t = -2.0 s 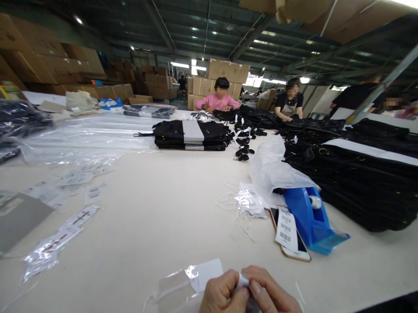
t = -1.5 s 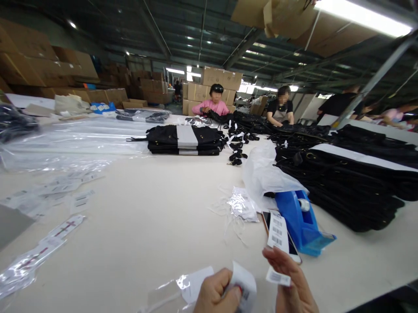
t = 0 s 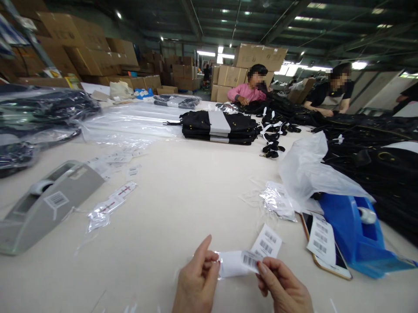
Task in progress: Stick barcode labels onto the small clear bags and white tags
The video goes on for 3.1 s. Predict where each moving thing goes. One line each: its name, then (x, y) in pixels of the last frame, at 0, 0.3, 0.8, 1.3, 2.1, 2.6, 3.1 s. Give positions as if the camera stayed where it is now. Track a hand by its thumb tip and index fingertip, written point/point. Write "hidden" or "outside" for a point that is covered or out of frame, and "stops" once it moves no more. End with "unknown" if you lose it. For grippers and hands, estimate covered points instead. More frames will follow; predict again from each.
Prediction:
white tag in clear bag: (230, 263) (220, 262) (220, 260) (223, 261) (227, 262) (226, 265) (216, 268)
barcode sticker: (251, 260) (234, 263) (235, 265) (235, 266) (233, 266) (232, 263) (218, 267)
left hand: (219, 264)/(218, 247) (224, 282)/(230, 279) (221, 276)/(224, 283) (225, 282)/(228, 268) (222, 277)/(230, 270) (209, 274)/(213, 251) (210, 277)/(215, 255)
right hand: (258, 265)/(257, 267) (242, 258)/(245, 268) (238, 259)/(243, 270) (239, 261)/(242, 271) (233, 279)/(230, 262) (240, 279)/(244, 256) (227, 280)/(226, 257)

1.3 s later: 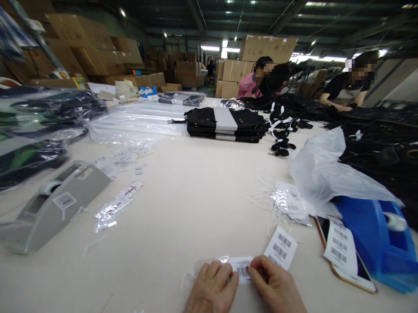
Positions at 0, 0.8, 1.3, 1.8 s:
white tag in clear bag: (231, 265) (236, 267) (235, 271) (224, 274)
barcode sticker: (244, 270) (242, 270) (241, 268) (226, 271)
left hand: (233, 288)/(237, 272) (230, 283)/(239, 275) (217, 278)/(221, 255) (217, 281)/(223, 258)
right hand: (249, 266)/(251, 276) (242, 284)/(239, 266) (250, 285)/(253, 261) (236, 286)/(235, 262)

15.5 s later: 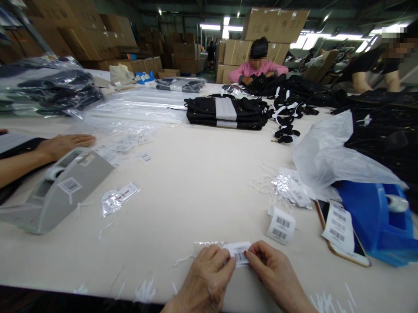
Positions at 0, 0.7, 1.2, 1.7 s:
barcode sticker: (241, 256) (237, 259) (240, 255) (230, 256)
left hand: (231, 271)/(239, 261) (230, 274)/(239, 261) (215, 266)/(222, 243) (210, 268)/(211, 239)
right hand: (246, 249)/(250, 262) (239, 275)/(238, 253) (253, 276)/(251, 248) (233, 275)/(243, 250)

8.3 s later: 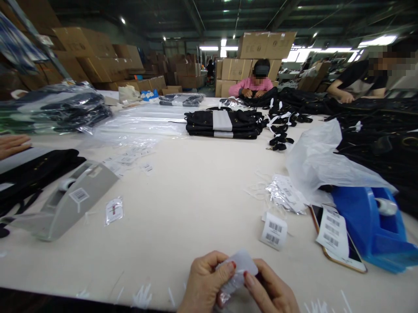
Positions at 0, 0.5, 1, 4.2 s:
strip of barcode labels: (274, 231) (274, 231) (274, 231) (281, 274)
white tag in clear bag: (236, 272) (237, 273) (230, 267) (226, 262)
left hand: (236, 261)/(235, 273) (226, 267)/(215, 279) (201, 256)/(202, 259) (274, 290)/(274, 297)

